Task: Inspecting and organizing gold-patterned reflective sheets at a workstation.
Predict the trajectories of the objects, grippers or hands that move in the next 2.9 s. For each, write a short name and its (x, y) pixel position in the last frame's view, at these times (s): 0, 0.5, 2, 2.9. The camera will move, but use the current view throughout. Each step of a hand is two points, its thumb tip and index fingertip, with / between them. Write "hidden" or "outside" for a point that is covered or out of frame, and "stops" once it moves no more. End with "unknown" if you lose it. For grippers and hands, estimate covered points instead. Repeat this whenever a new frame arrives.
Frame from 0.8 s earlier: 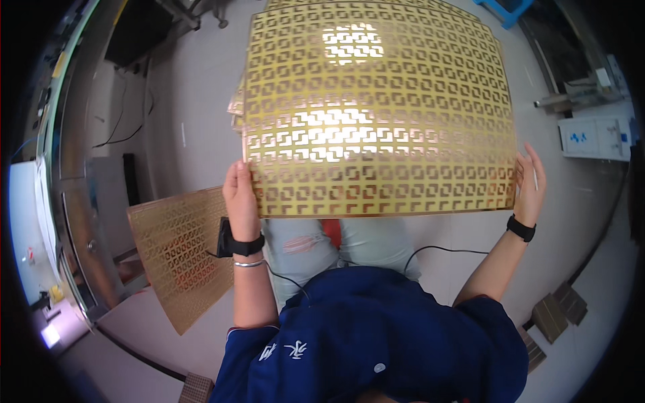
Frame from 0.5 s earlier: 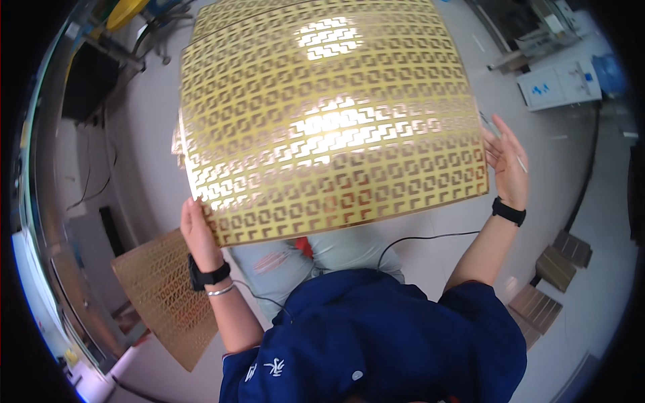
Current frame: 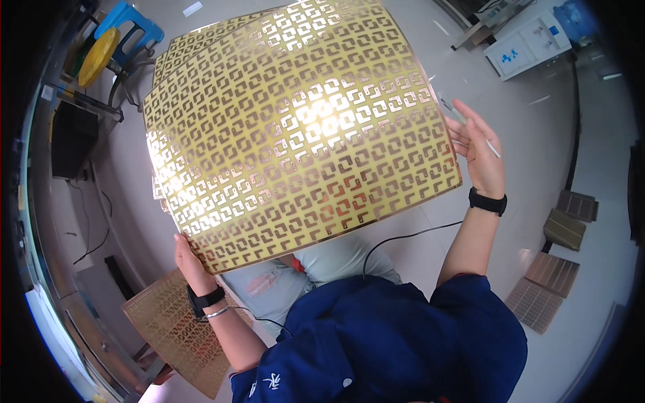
gold-patterned reflective sheet: (297, 131) (269, 138) (260, 136) (241, 127)
thin white pen-like tool: (488, 144) (468, 133) (450, 70) (478, 74)
left hand: (177, 236)/(191, 229) (179, 254)/(199, 243) (173, 246)/(188, 239) (144, 218)/(144, 209)
right hand: (471, 118)/(455, 104) (451, 114)/(440, 105) (428, 51)/(423, 51) (459, 48)/(447, 43)

